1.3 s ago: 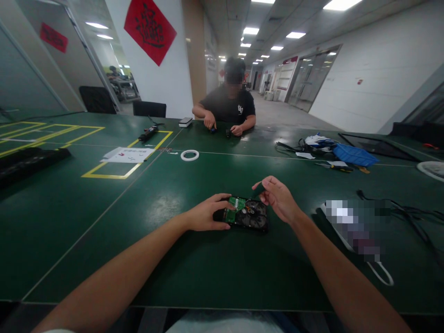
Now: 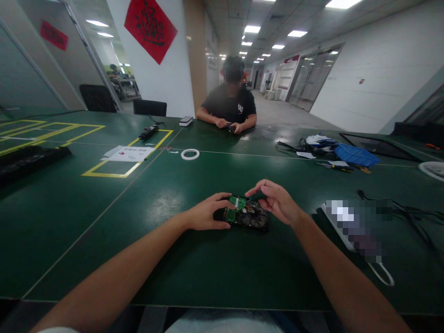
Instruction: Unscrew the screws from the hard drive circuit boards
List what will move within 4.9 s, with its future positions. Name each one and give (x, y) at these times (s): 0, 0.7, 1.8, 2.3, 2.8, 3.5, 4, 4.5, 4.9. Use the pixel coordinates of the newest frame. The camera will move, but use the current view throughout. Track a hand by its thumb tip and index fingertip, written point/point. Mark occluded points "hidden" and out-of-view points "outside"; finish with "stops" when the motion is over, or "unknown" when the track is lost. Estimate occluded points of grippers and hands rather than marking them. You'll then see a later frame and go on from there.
green-handled screwdriver: (257, 191) (258, 193) (260, 192) (257, 191) (258, 191) (260, 186) (264, 189) (277, 184) (266, 195)
green circuit board: (234, 209) (234, 209) (235, 209) (235, 208) (234, 209) (235, 208) (236, 208) (236, 208) (234, 200)
left hand: (228, 228)/(236, 208) (228, 228)/(236, 208) (228, 228)/(236, 208) (228, 228)/(236, 208) (228, 228)/(236, 208) (228, 228)/(237, 207) (231, 231)/(239, 207) (231, 228)/(238, 207) (225, 215)/(233, 195)
right hand: (261, 186)/(256, 188) (261, 184)/(256, 187) (265, 180)/(257, 187) (261, 181)/(256, 186) (262, 178)/(253, 191) (261, 181)/(257, 181) (254, 188)/(259, 189) (271, 182)/(270, 182) (259, 195)/(264, 200)

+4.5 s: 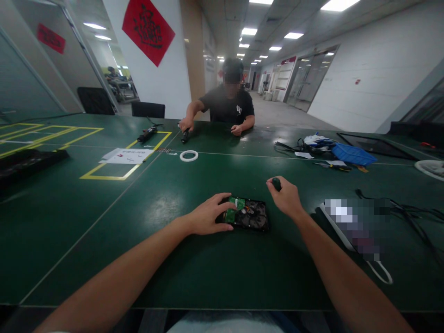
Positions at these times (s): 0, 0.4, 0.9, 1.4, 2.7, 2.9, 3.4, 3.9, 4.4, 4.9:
black hard drive: (244, 215) (242, 210) (241, 211) (232, 208) stops
green-handled screwdriver: (275, 184) (265, 195) (261, 198) (261, 195) (255, 193) (251, 197) (248, 200) (259, 188) (259, 182) (256, 183)
green circuit board: (235, 209) (233, 201) (235, 198) (232, 199) (237, 199) (237, 201) stops
left hand: (231, 229)/(238, 208) (224, 216)/(232, 196) (234, 219)/(235, 202) (245, 223)/(233, 201) (228, 223)/(236, 201) (229, 223)/(237, 202) unknown
right hand: (269, 183)/(269, 182) (258, 195)/(263, 201) (253, 200)/(259, 207) (255, 200)/(254, 201) (250, 194)/(250, 194) (244, 198)/(244, 198) (244, 202)/(242, 202) (253, 189)/(250, 183) (255, 185)/(257, 170) (249, 189)/(256, 169)

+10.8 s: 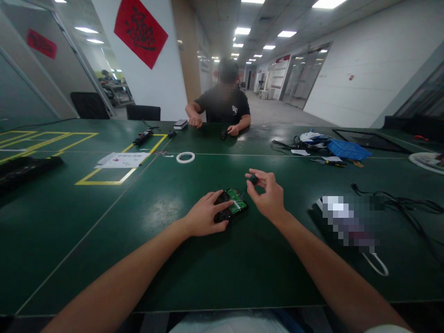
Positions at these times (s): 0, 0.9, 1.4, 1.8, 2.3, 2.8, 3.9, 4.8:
green-handled screwdriver: (252, 180) (253, 180) (252, 180) (255, 189) (264, 185) (256, 187) stops
right hand: (249, 184)/(254, 175) (251, 183)/(255, 174) (250, 183)/(254, 173) (245, 185)/(251, 179) (260, 182)/(259, 181) (253, 187)/(255, 188) (248, 190)/(248, 195) (262, 176)/(260, 190)

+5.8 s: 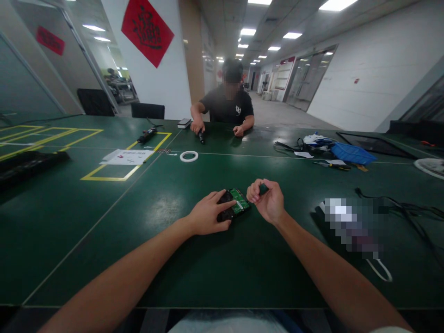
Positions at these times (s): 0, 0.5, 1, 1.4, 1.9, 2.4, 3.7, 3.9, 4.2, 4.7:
green-handled screwdriver: (262, 190) (261, 190) (253, 194) (256, 192) (259, 190) (256, 194) (259, 194) (261, 193) (260, 195) (266, 196)
right hand: (264, 178)/(260, 192) (265, 177)/(260, 192) (256, 183)/(251, 192) (260, 181)/(250, 187) (262, 179)/(250, 185) (256, 185)/(254, 187) (254, 186)/(249, 192) (257, 182)/(254, 188) (255, 185)/(249, 192) (257, 185)/(252, 191)

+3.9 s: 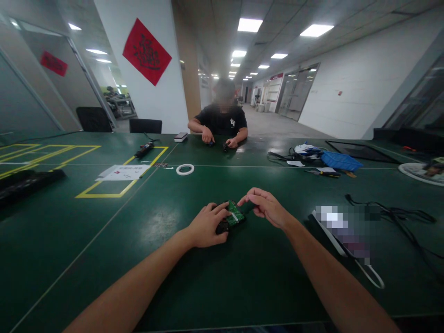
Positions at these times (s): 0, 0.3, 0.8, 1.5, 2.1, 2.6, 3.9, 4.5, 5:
black hard drive: (228, 217) (229, 217) (231, 215) (234, 208) (234, 207) (236, 201) (292, 180) (334, 188) (335, 186)
green-handled screwdriver: (250, 205) (249, 208) (255, 208) (254, 199) (273, 193) (266, 225) (259, 231) (251, 233) (251, 233)
green circuit board: (235, 214) (236, 213) (238, 211) (240, 206) (240, 204) (240, 199) (294, 169) (324, 178) (322, 179)
left hand: (225, 236)/(233, 215) (225, 236)/(232, 215) (229, 233)/(235, 212) (234, 225)/(237, 206) (237, 223)/(234, 194) (239, 214)/(231, 189) (262, 209)/(258, 197) (259, 246)/(259, 231) (259, 243)/(258, 230)
right hand: (248, 194)/(246, 200) (246, 197)/(241, 204) (248, 197)/(244, 203) (254, 187)/(257, 190) (261, 192)/(266, 193) (265, 225)/(263, 221) (308, 166)/(283, 168) (340, 174)/(329, 182) (333, 173)/(329, 182)

